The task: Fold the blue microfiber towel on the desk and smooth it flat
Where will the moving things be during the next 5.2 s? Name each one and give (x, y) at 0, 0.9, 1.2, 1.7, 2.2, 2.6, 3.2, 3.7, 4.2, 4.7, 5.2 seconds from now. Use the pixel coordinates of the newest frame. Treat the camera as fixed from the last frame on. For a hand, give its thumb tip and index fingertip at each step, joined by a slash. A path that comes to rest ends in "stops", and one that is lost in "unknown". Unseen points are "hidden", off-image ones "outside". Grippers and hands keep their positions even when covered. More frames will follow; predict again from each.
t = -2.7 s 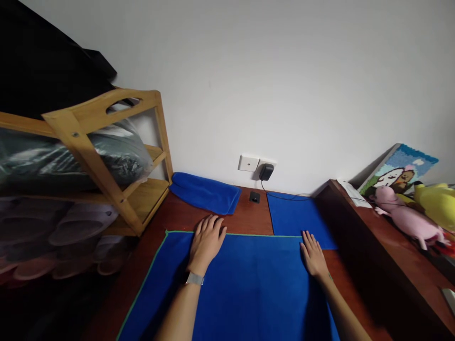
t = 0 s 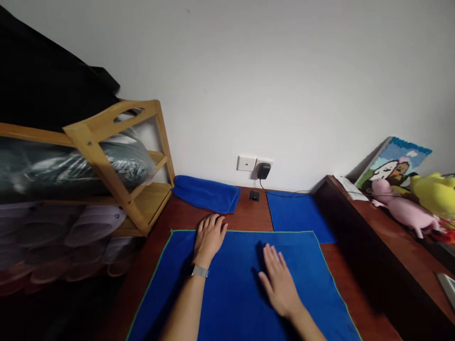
left hand: (226, 224)/(226, 218) (226, 224)/(227, 218) (226, 223)/(227, 218) (225, 223)/(225, 220) outside/(195, 326) outside/(170, 339) outside/(201, 322) outside/(191, 309) (204, 259)/(205, 239) (192, 242)/(192, 226) (189, 242)/(190, 225)
right hand: (266, 271)/(269, 247) (269, 299)/(273, 269) (308, 290)/(313, 268) (319, 289)/(323, 270) (301, 327)/(301, 292) (310, 340)/(309, 306) (313, 332)/(310, 299) (312, 317)/(309, 290) (281, 269)/(280, 249) (291, 244)/(290, 231) (331, 252)/(327, 242)

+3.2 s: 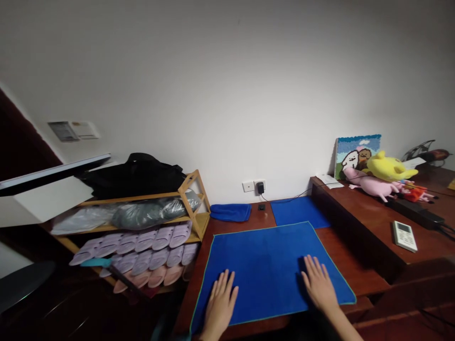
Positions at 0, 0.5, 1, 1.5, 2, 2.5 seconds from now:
left hand: (236, 289)/(235, 272) (233, 288)/(230, 271) (233, 245)/(232, 236) (226, 240)/(224, 232) (225, 241)/(224, 232) (252, 236)/(252, 236)
right hand: (302, 275)/(303, 260) (308, 274)/(309, 260) (279, 244)/(280, 234) (291, 232)/(290, 224) (323, 232)/(322, 226) (331, 238)/(328, 233)

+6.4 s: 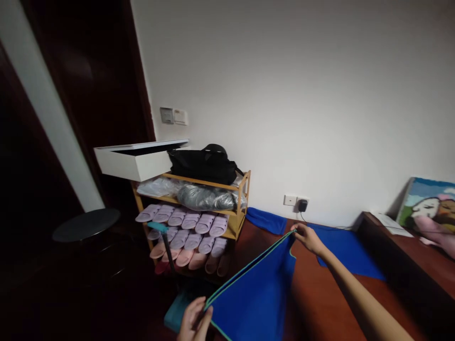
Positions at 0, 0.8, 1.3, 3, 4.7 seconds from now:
blue microfiber towel with green edging: (259, 298) outside (287, 296) (296, 297) (288, 291)
left hand: (212, 304)/(204, 298) (244, 258)/(233, 247) (261, 246)/(257, 246) (241, 308)/(252, 304) unknown
right hand: (293, 232)/(291, 231) (418, 299)/(404, 282) (329, 264)/(325, 259) outside/(353, 336) (320, 259)/(313, 257)

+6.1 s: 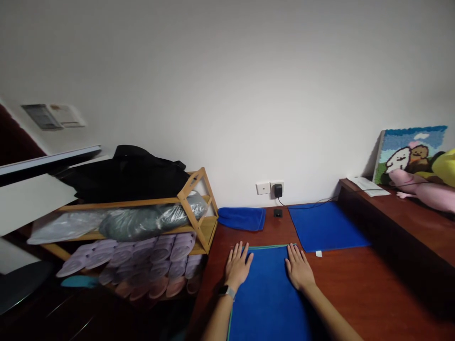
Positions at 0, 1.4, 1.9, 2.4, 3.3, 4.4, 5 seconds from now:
left hand: (253, 255)/(248, 243) (265, 249)/(260, 237) (250, 247)/(244, 236) (250, 247)/(244, 236) (275, 274)/(268, 257) (258, 278)/(250, 261) (257, 309)/(248, 284)
right hand: (286, 259)/(287, 246) (282, 248)/(284, 236) (283, 248)/(286, 236) (286, 263)/(291, 249) (288, 263)/(291, 249) (289, 284)/(293, 266) (290, 284)/(293, 266)

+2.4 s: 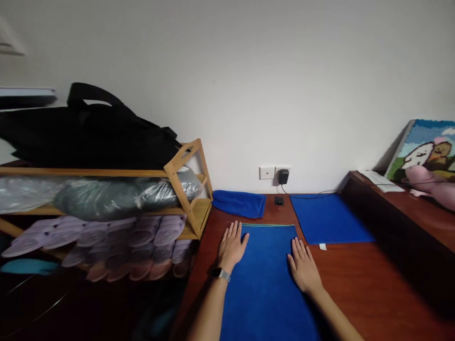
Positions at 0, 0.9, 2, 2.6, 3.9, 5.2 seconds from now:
left hand: (248, 234)/(241, 222) (276, 266)/(268, 247) (257, 269)/(248, 250) (255, 303)/(245, 275) (290, 330)/(281, 294) (305, 340)/(299, 301)
right hand: (288, 254)/(292, 240) (289, 254)/(292, 239) (292, 277)/(295, 258) (292, 278)/(295, 258) (301, 317)/(302, 288) (300, 336)/(299, 305)

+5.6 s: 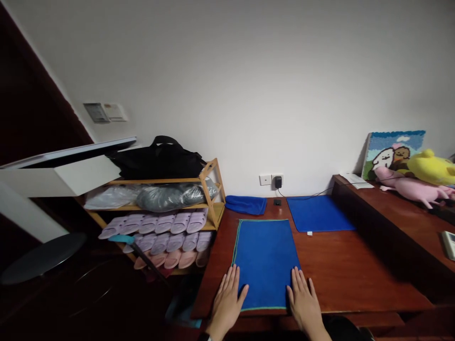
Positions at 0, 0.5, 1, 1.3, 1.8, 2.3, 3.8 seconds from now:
left hand: (244, 286)/(238, 264) (253, 271)/(248, 251) (247, 249)/(241, 237) (247, 250)/(241, 236) (245, 252)/(240, 237) (262, 228)/(261, 219) (248, 224)/(245, 216)
right hand: (286, 286)/(289, 270) (281, 258)/(285, 246) (281, 258)/(285, 246) (279, 245)/(282, 235) unknown

